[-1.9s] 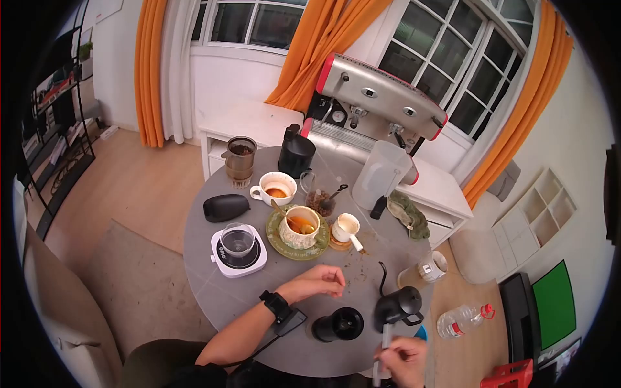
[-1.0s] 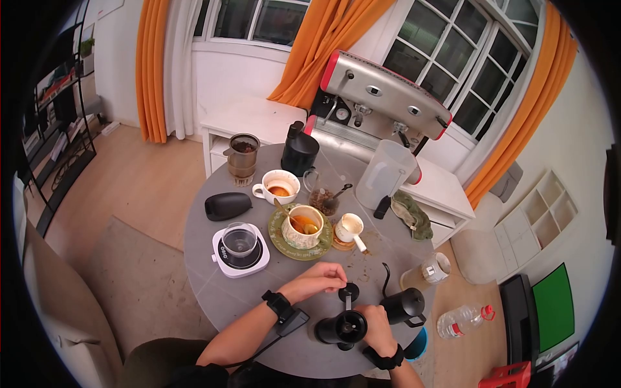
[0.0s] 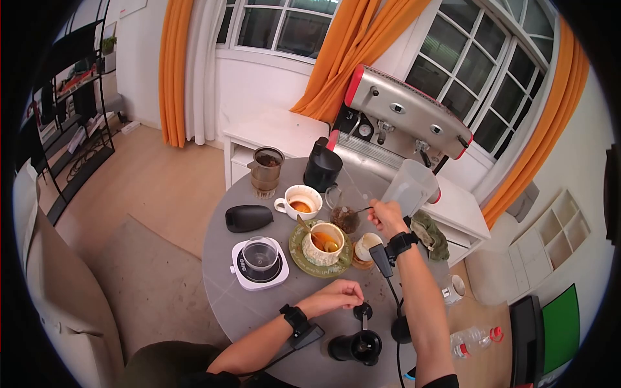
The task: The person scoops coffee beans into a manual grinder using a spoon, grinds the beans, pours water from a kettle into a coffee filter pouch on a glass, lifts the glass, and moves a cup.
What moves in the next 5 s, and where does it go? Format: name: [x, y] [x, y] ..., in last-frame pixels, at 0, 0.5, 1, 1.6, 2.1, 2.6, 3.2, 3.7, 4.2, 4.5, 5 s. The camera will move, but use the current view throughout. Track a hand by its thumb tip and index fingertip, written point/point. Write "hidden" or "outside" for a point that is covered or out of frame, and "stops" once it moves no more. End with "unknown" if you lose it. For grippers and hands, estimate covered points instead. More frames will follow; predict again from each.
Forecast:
grinder lid with crank handle: [365, 329] [365, 329] [365, 329] [365, 329] [365, 329] [365, 329] [365, 327] [400, 344] [382, 364] [376, 364] [383, 364]
black long-handled spoon: [361, 210] [392, 206] [402, 340] [435, 300] [362, 204] [363, 211] stops
left hand: [360, 301]/[360, 299] [360, 302]/[360, 300] [360, 301]/[360, 298] [361, 302]/[361, 299] [360, 302]/[360, 299] [361, 301]/[361, 299] [361, 300]/[360, 298] [360, 301]/[359, 298] [360, 301]/[359, 298] [364, 309]/[368, 302] [340, 360]/[370, 347]
right hand: [371, 200]/[371, 211] [417, 227]/[414, 240] [431, 354]/[426, 362] [452, 326]/[442, 338] [377, 202]/[372, 214] [392, 228]/[387, 242] [359, 334]/[371, 332] [394, 347]/[398, 350] [382, 372]/[384, 380] [374, 370]/[379, 378] [383, 365]/[382, 381]

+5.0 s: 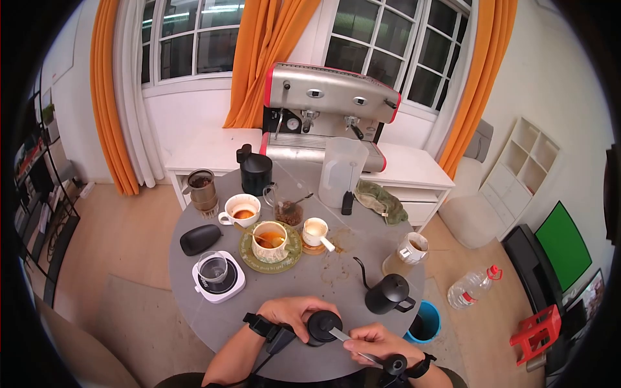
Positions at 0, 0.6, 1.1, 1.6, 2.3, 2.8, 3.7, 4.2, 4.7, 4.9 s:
grinder lid with crank handle: [348, 340] [353, 334] [343, 301] [292, 315] [352, 323] [297, 306] [349, 306] [351, 313] [352, 320] [336, 297]
right hand: [347, 342]/[356, 358] [393, 352]/[393, 335] [352, 281]/[364, 271] [247, 305]/[242, 290] [395, 334]/[383, 321] [265, 289]/[267, 269] [381, 292]/[374, 276] [256, 357]/[254, 340] [406, 323]/[391, 310] [352, 272]/[344, 255]

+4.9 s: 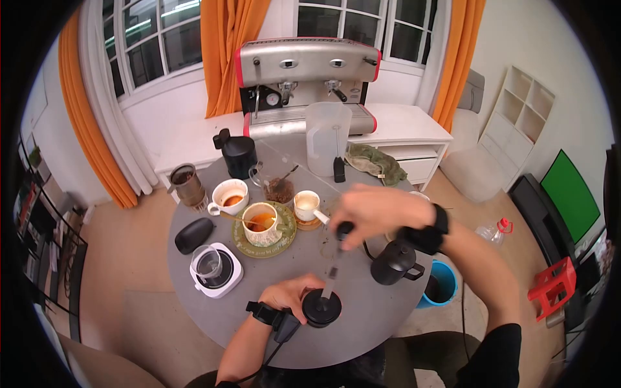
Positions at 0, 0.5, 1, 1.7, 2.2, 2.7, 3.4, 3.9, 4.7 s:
grinder lid with crank handle: [332, 276] [316, 311] [353, 297] [317, 319] [349, 289] [345, 286] [339, 282] [317, 302] [335, 336]
right hand: [345, 246]/[334, 229] [273, 383]/[270, 364] [406, 287]/[387, 276] outside [397, 272]/[378, 260] [238, 332]/[229, 313] [364, 254]/[359, 239] [267, 369]/[251, 353] outside/[347, 376]

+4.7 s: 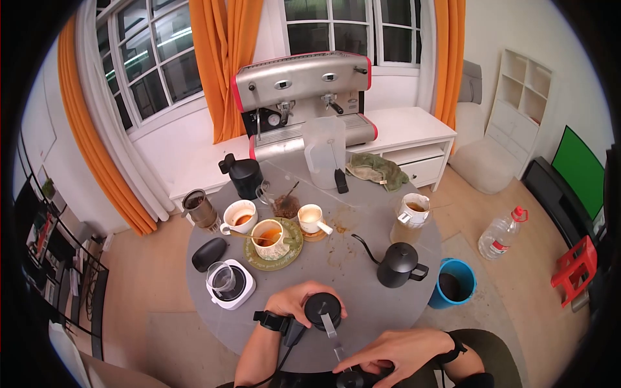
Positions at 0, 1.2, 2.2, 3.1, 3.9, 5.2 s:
grinder lid with crank handle: [333, 337] [327, 331] [330, 313] [333, 332] stops
black manual grinder body: [322, 312] [322, 302] [313, 288] [323, 311] stops
small clear grinder catch cup: hidden [341, 320] [343, 303] [377, 318] [450, 193] [414, 240]
left hand: [308, 333]/[341, 308] [343, 330]/[342, 305] [342, 307]/[329, 279] [330, 329]/[338, 310] [315, 269]/[316, 254] [320, 274]/[322, 264]
right hand: outside/[341, 373] [325, 336]/[330, 305] [330, 317]/[349, 294] [361, 334]/[369, 307] [439, 210]/[449, 173] [395, 261]/[411, 218]

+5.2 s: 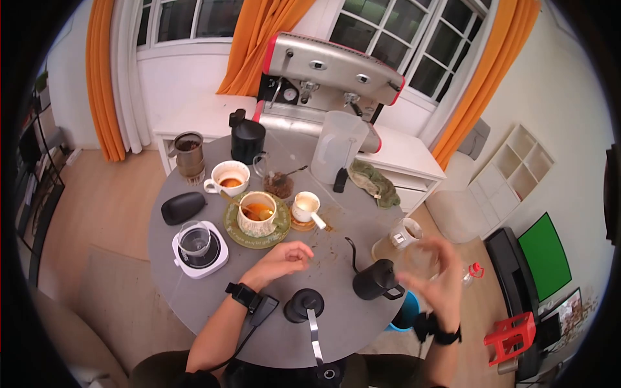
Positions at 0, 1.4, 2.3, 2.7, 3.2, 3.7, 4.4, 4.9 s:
small clear grinder catch cup: [420, 263] [339, 312] stops
black gooseneck kettle: [376, 279] [377, 280] [454, 275] [455, 278] [454, 274] [453, 273] [438, 269] [378, 285]
right hand: [399, 277]/[424, 243] [400, 294]/[397, 294] [479, 286]/[472, 298] [480, 281]/[474, 294] [477, 274]/[472, 284] [476, 273]/[471, 282] [465, 286]/[454, 292] [404, 299]/[398, 306]

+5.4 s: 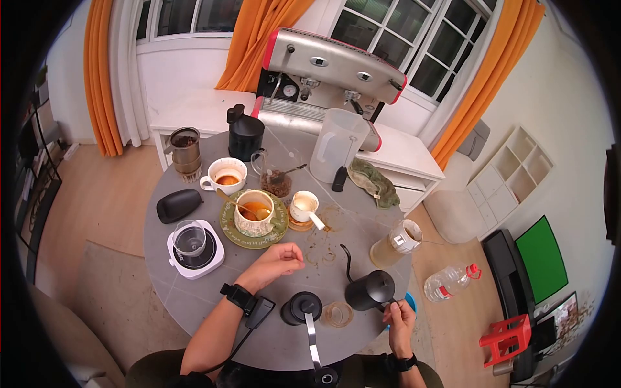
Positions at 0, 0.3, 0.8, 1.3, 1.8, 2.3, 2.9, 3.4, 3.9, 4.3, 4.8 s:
glass with coffee filter pouch: [396, 244] [396, 244] [397, 243] [402, 226] [333, 219] [324, 212] [309, 181] [301, 175] [303, 174] [326, 195] [351, 211]
left hand: [303, 266]/[300, 261] [304, 265]/[300, 261] [302, 265]/[299, 262] [305, 257]/[304, 251] [335, 249]/[335, 181] [338, 246]/[332, 177] [319, 212]/[298, 148] [310, 203]/[288, 144] [311, 201]/[287, 143] [342, 221]/[318, 157] [365, 243]/[344, 179]
right hand: [395, 303]/[390, 310] [410, 288]/[405, 286] [379, 260]/[392, 239] [386, 248]/[403, 215] [319, 261]/[324, 206] [310, 259]/[314, 210] [331, 219]/[335, 181] [316, 194]/[305, 175] [326, 203]/[328, 167] [317, 251]/[321, 219] [328, 253]/[336, 214]

